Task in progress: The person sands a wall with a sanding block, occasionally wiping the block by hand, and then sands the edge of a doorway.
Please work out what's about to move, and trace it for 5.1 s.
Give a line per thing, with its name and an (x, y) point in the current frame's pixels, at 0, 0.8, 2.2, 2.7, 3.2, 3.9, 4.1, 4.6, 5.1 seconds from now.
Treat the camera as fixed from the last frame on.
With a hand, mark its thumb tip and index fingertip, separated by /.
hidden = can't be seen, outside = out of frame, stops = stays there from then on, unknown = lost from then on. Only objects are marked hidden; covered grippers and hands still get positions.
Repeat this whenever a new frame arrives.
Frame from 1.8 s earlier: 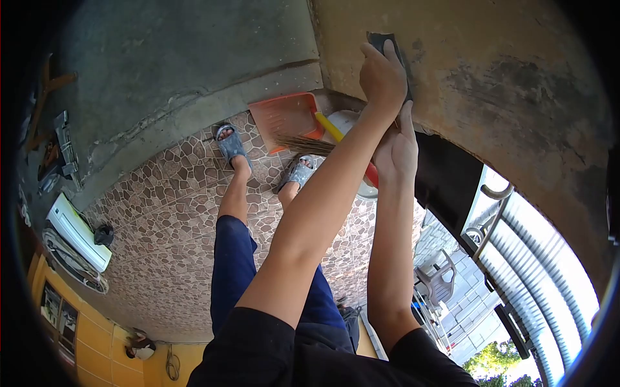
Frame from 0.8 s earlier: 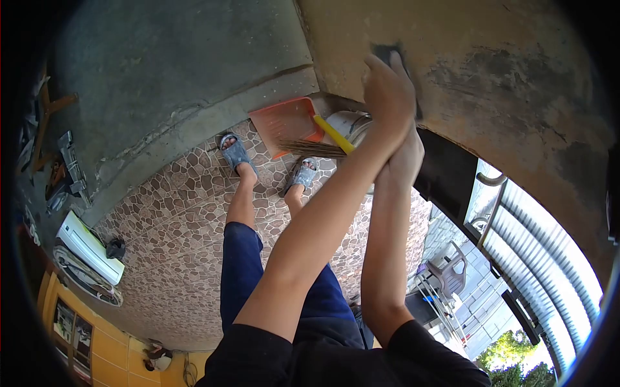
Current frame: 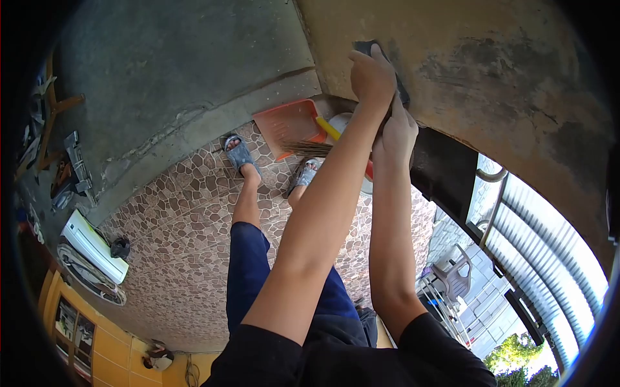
dark gray sanding block: (387, 72) (429, 105) (411, 108) (385, 95) (375, 98) (387, 93) (412, 105) (426, 108) (428, 105)
left hand: (378, 47)/(364, 60) (424, 72)/(403, 81) (407, 84)/(392, 96) (382, 78)/(367, 87) (366, 76)/(356, 87) (378, 71)/(369, 85) (405, 80)/(394, 95) (415, 80)/(401, 93) (417, 73)/(400, 87)
right hand: (400, 98)/(384, 98) (435, 141)/(419, 125) (421, 143)/(405, 137) (395, 118)/(380, 117) (384, 114)/(372, 119) (401, 114)/(385, 120) (426, 136)/(409, 142) (438, 140)/(420, 140) (438, 141)/(419, 133)

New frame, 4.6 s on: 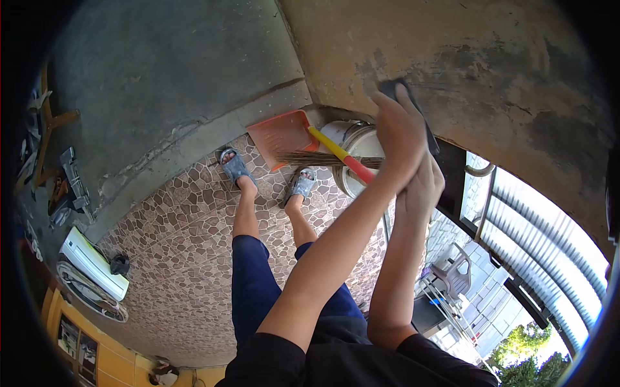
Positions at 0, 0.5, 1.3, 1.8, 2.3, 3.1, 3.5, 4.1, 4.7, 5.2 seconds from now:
dark gray sanding block: (412, 112) (413, 109) (449, 133) (462, 133) (476, 118) (523, 140) (534, 114) (540, 151) (556, 121) (476, 327)
left hand: (401, 87)/(389, 99) (402, 81)/(387, 94) (447, 108)/(422, 115) (464, 109)/(440, 119) (478, 90)/(452, 100) (529, 132)/(501, 124) (541, 120)/(515, 112) (562, 141)/(529, 133) (545, 53)/(492, 42) (482, 354)/(486, 290)
right hand: (425, 141)/(408, 142) (425, 141)/(407, 136) (459, 179)/(437, 164) (470, 185)/(448, 167) (484, 176)/(464, 158) (511, 184)/(500, 159) (514, 217)/(504, 183) (522, 221)/(516, 189) (573, 209)/(551, 219) (470, 332)/(490, 319)

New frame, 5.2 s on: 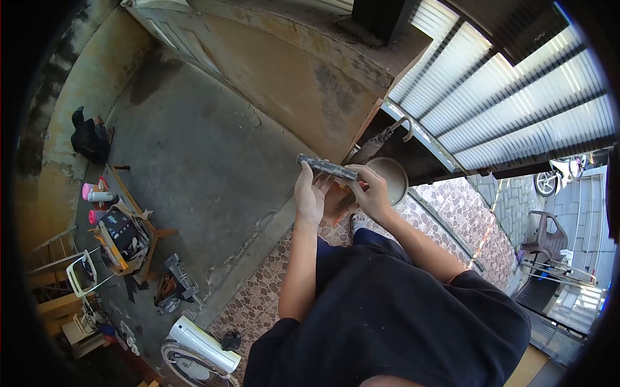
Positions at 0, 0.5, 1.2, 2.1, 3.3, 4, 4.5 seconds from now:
dark gray sanding block: (327, 168) (306, 176) (305, 205) (247, 218) (210, 143) (170, 126) (140, 121)
left hand: (302, 162)/(318, 159) (289, 180)/(295, 175) (294, 216)/(305, 211) (239, 226)/(244, 228) (202, 144)/(200, 158) (160, 124)/(161, 136) (134, 121)/(137, 132)
right hand: (349, 178)/(348, 167) (324, 182)/(322, 169) (303, 198)/(300, 196) (247, 208)/(245, 210) (215, 128)/(215, 136) (175, 112)/(182, 120) (142, 110)/(147, 112)

